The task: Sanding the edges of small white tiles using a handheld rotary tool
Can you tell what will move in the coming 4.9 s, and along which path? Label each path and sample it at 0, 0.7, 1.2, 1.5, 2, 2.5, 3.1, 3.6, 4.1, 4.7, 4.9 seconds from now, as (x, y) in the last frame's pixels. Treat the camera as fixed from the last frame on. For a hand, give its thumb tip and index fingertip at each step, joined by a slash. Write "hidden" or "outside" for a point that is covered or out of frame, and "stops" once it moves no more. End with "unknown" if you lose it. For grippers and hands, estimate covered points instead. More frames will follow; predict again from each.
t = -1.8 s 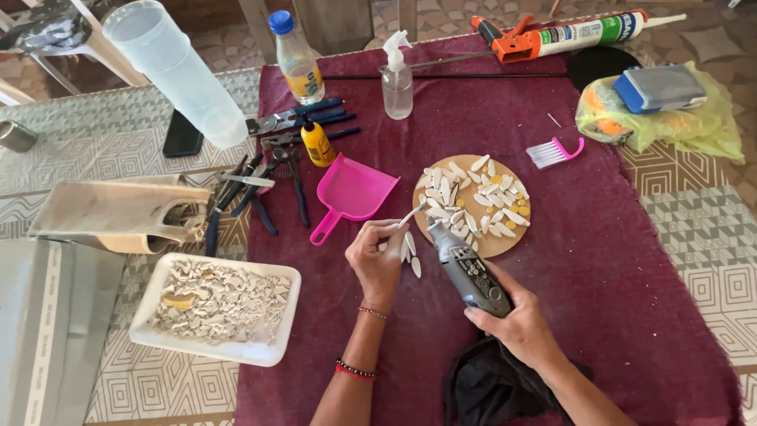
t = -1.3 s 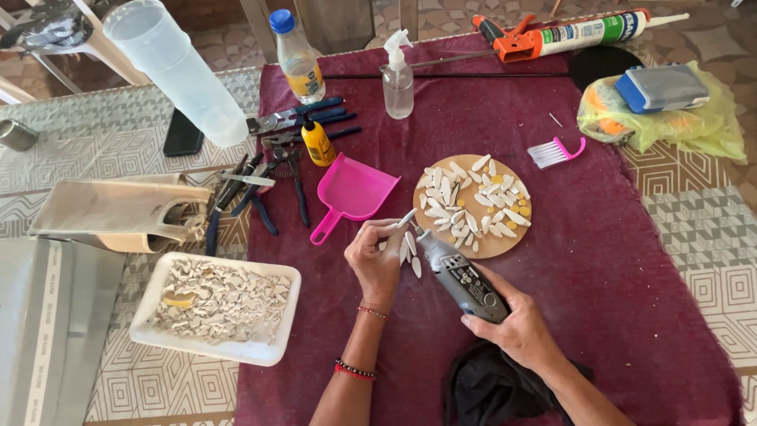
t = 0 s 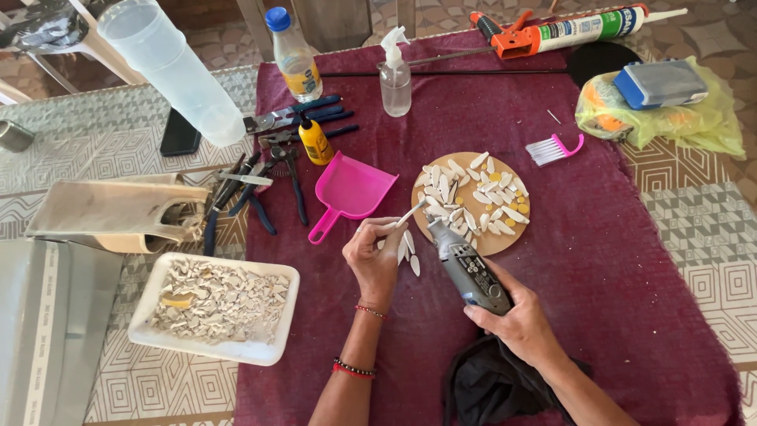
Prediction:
small white petal-shaped tile: (408, 214) (408, 214) (405, 216) (405, 216) (409, 215) (401, 219) (392, 216) (389, 215) (400, 219) (405, 216) (407, 216)
left hand: (406, 222)/(398, 233) (404, 222)/(397, 234) (403, 221)/(397, 231) (403, 222)/(397, 232) (408, 224)/(398, 232) (397, 220)/(386, 213) (389, 217)/(382, 215) (386, 216)/(377, 217) (403, 223)/(388, 204) (408, 224)/(403, 225) (411, 225)/(406, 226)

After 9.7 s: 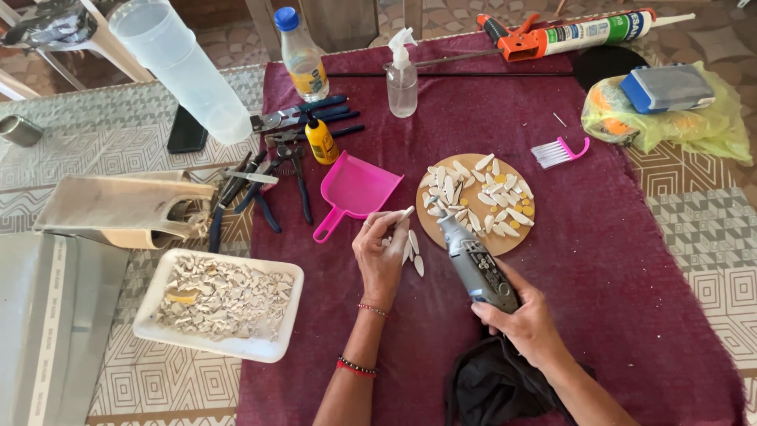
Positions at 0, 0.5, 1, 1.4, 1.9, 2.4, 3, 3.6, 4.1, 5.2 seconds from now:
grey and black rotary tool: (477, 264) (472, 268) (467, 273) (471, 271) (465, 275) (465, 275) (469, 272) (466, 274) (468, 274) (473, 269)

